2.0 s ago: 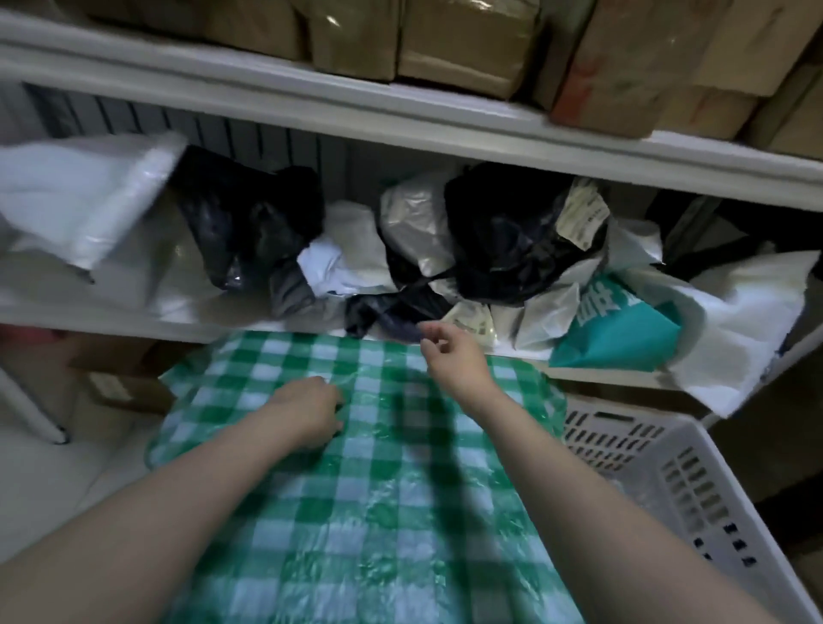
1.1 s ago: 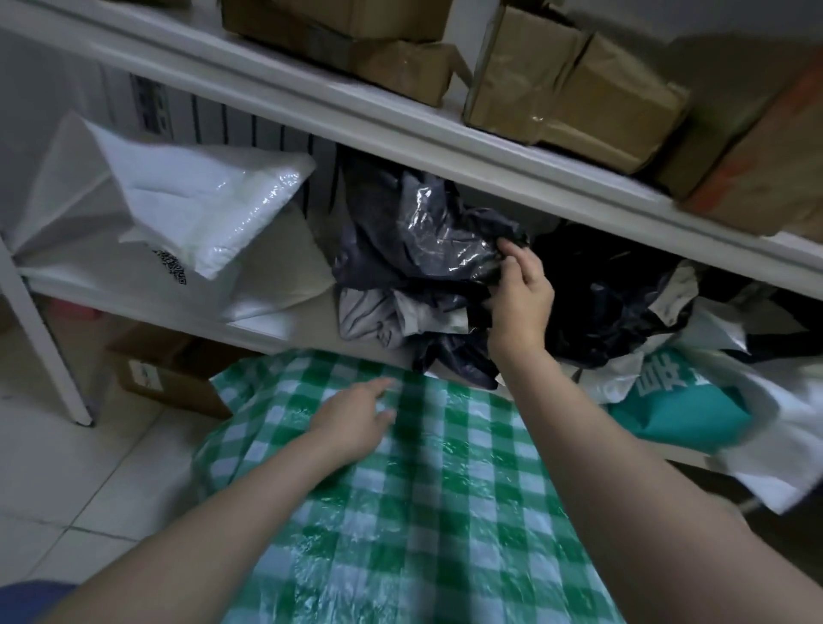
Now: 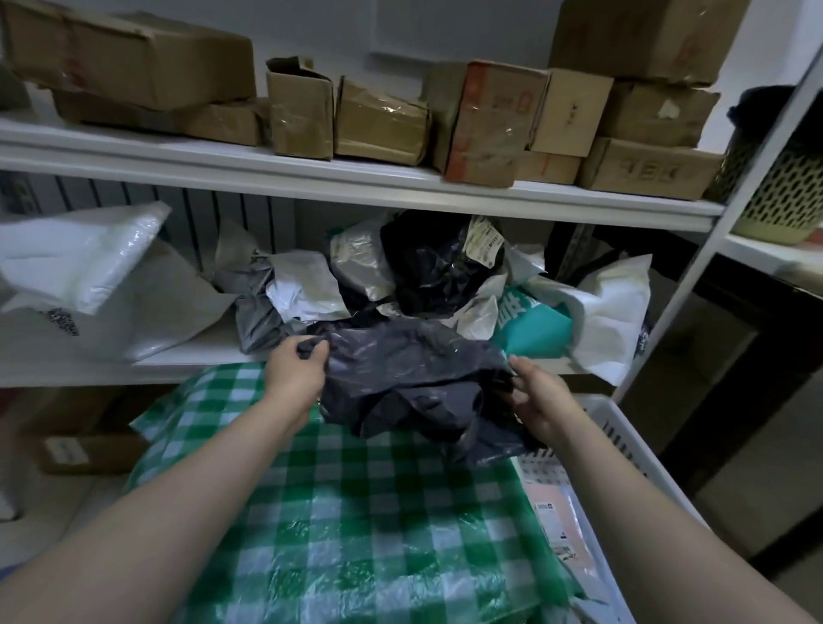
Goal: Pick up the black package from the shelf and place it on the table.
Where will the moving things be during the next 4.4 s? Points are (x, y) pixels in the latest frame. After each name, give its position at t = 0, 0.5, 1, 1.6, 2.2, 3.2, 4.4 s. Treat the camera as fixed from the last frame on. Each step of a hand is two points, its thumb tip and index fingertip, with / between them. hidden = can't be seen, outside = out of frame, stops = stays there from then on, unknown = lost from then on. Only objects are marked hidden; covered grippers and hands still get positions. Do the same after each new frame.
black plastic courier bag: (411, 383) (403, 426) (383, 480) (376, 503) (365, 487) (367, 473) (356, 452)
left hand: (321, 340)/(319, 341) (270, 344)/(268, 350) (365, 355)/(334, 355) (341, 415)/(342, 384) (287, 372)/(284, 382) (287, 338)/(281, 339) (251, 443)/(228, 425)
right hand: (503, 357)/(499, 357) (514, 366)/(518, 340) (455, 368)/(445, 344) (480, 417)/(493, 428) (480, 389)/(477, 391) (474, 361)/(466, 378) (451, 425)/(459, 440)

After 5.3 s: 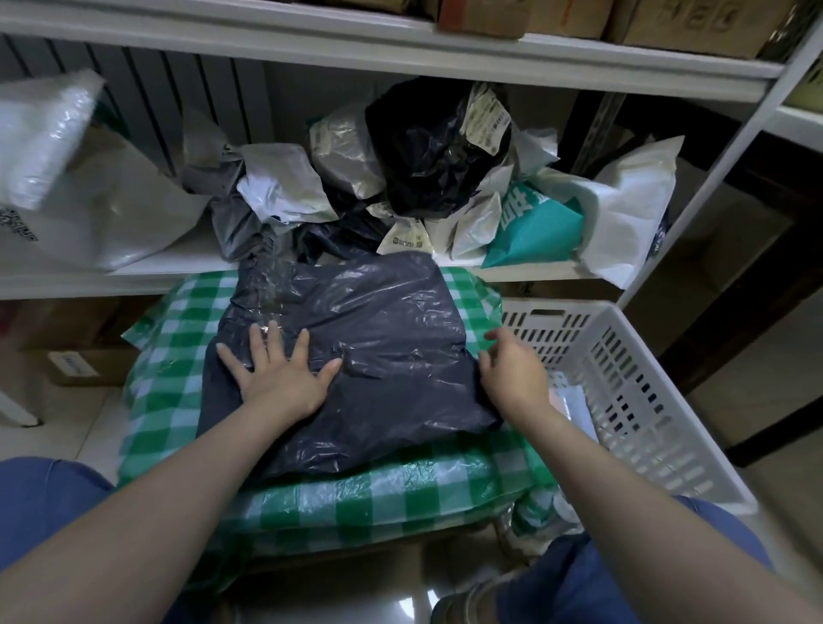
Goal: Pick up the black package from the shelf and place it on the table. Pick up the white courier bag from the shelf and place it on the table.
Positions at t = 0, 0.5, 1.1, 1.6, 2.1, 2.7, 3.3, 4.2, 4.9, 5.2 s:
black plastic courier bag: (354, 358) (348, 366) (343, 392) (340, 394) (348, 407) stops
small white courier bag with label: (283, 184) (283, 184) (283, 184) (283, 184) (281, 177) (342, 209) (357, 268) (341, 276) (384, 279) (379, 258)
left hand: (340, 355)/(305, 325) (339, 363)/(313, 333) (324, 312)/(306, 285) (297, 262)/(254, 241) (256, 176)/(257, 193) (234, 193)/(215, 192) (302, 214)/(292, 223) (223, 239)/(238, 270) (304, 223)/(298, 245) (333, 177)/(335, 191)
right hand: (483, 349)/(487, 337) (401, 401)/(413, 359) (355, 320)/(375, 293) (360, 293)/(383, 295) (341, 263)/(360, 232) (356, 206)/(354, 215) (417, 250)/(407, 254) (457, 278)/(451, 280) (481, 284)/(474, 284) (410, 220)/(424, 192)

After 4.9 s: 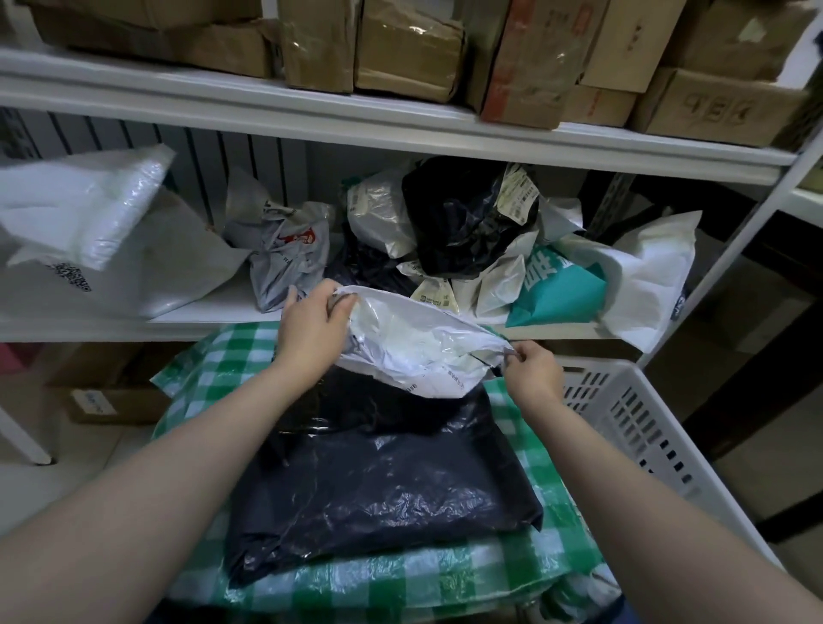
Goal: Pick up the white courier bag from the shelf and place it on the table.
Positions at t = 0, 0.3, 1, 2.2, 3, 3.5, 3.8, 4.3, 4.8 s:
small white courier bag with label: (418, 342) (417, 324) (455, 312) (403, 375) (385, 386) (372, 397) (371, 421) (370, 423) (373, 412)
left hand: (351, 292)/(344, 314) (384, 254)/(384, 265) (405, 278)/(399, 287) (364, 274)/(359, 296) (309, 288)/(317, 315) (288, 356)/(271, 351) (341, 380)/(314, 335) (371, 425)/(349, 383) (382, 450)/(366, 408)
right hand: (514, 352)/(505, 351) (453, 295)/(464, 266) (490, 289)/(474, 289) (493, 310)/(473, 321) (464, 371)/(473, 388) (480, 379)/(481, 388) (447, 388)/(471, 356) (387, 427)/(400, 390) (380, 434)/(400, 394)

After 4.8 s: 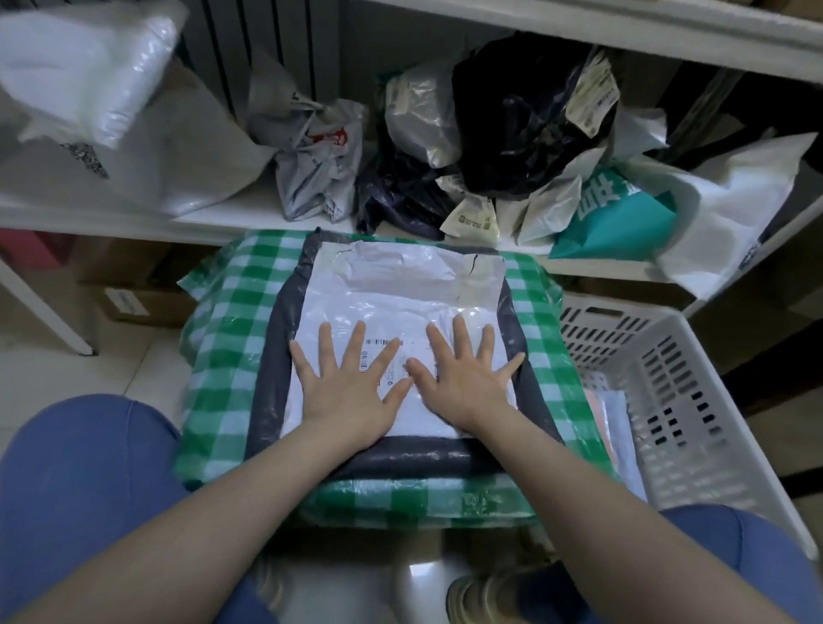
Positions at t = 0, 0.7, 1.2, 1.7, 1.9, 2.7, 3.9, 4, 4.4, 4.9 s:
small white courier bag with label: (399, 337) (395, 367) (395, 377) (388, 374) stops
white courier bag with red logo and handwriting: (319, 158) (319, 158) (319, 158) (325, 140) (336, 140) (383, 171) (410, 226) (410, 223) (420, 205) (451, 203)
left hand: (411, 373)/(396, 329) (396, 305)/(380, 273) (393, 300)/(374, 269) (339, 163)/(323, 139) (331, 137)/(307, 115) (315, 149)/(292, 142) (346, 162)/(348, 184) (321, 161)/(324, 178) (265, 163)/(263, 165) (468, 173)/(418, 81)
right hand: (409, 357)/(431, 319) (405, 301)/(420, 279) (408, 301)/(418, 284) (400, 215)/(405, 239) (400, 219)/(401, 234) (423, 211)/(406, 207) (461, 243)/(453, 237) (482, 229)/(474, 234) (563, 232)/(552, 231) (520, 190)/(522, 198)

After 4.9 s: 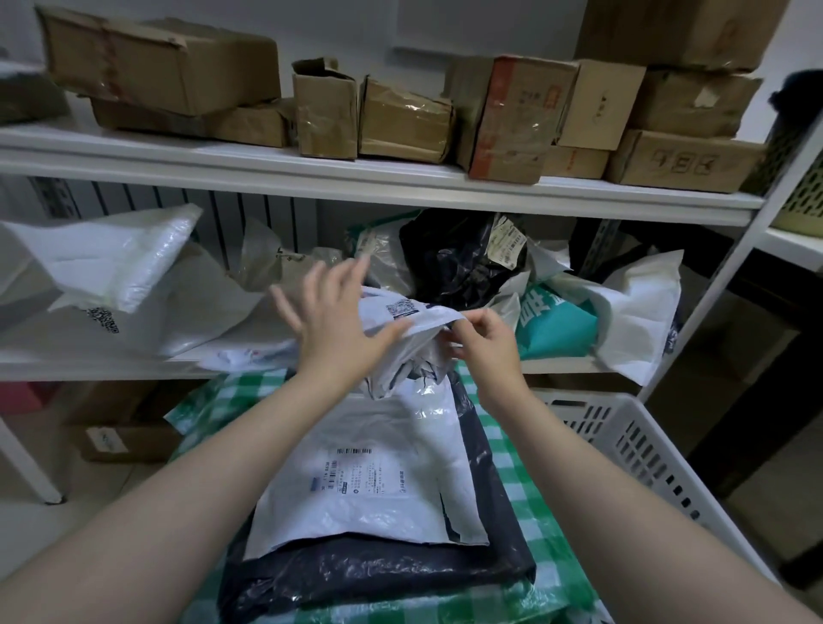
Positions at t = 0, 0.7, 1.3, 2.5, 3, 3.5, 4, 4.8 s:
white courier bag with red logo and handwriting: (399, 335) (383, 303) (381, 358) (400, 332) (389, 371) (380, 394) (365, 507) (378, 461)
left hand: (408, 313)/(366, 255) (351, 236)/(362, 232) (318, 222)/(321, 223) (325, 218)/(325, 230) (290, 257)/(302, 274) (290, 278)/(283, 282) (285, 416)/(264, 383) (379, 453)/(359, 419)
right hand: (451, 319)/(453, 325) (445, 303)/(437, 288) (502, 267)/(489, 270) (575, 250)/(556, 259) (548, 283)/(532, 298) (484, 327)/(480, 338) (442, 422)/(452, 418) (405, 469)/(417, 431)

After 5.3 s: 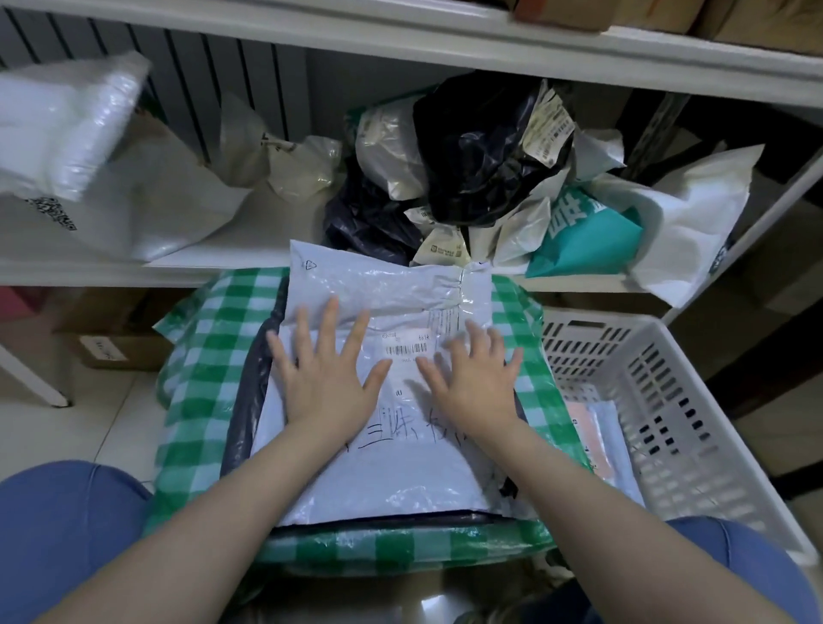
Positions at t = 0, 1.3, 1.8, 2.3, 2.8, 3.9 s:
black plastic courier bag: (247, 405) (247, 405) (247, 405) (247, 405) (243, 420) (558, 277)
white courier bag with red logo and handwriting: (388, 386) (387, 388) (385, 392) (384, 382) (384, 393) (623, 405)
left hand: (387, 353)/(360, 303) (383, 328)/(363, 301) (385, 328)/(363, 303) (386, 373)/(370, 341) (330, 359)/(273, 330) (591, 339)/(605, 299)
right hand: (420, 355)/(438, 339) (397, 327)/(416, 305) (398, 327)/(416, 304) (398, 367)/(419, 339) (457, 363)/(497, 340) (694, 400)/(682, 393)

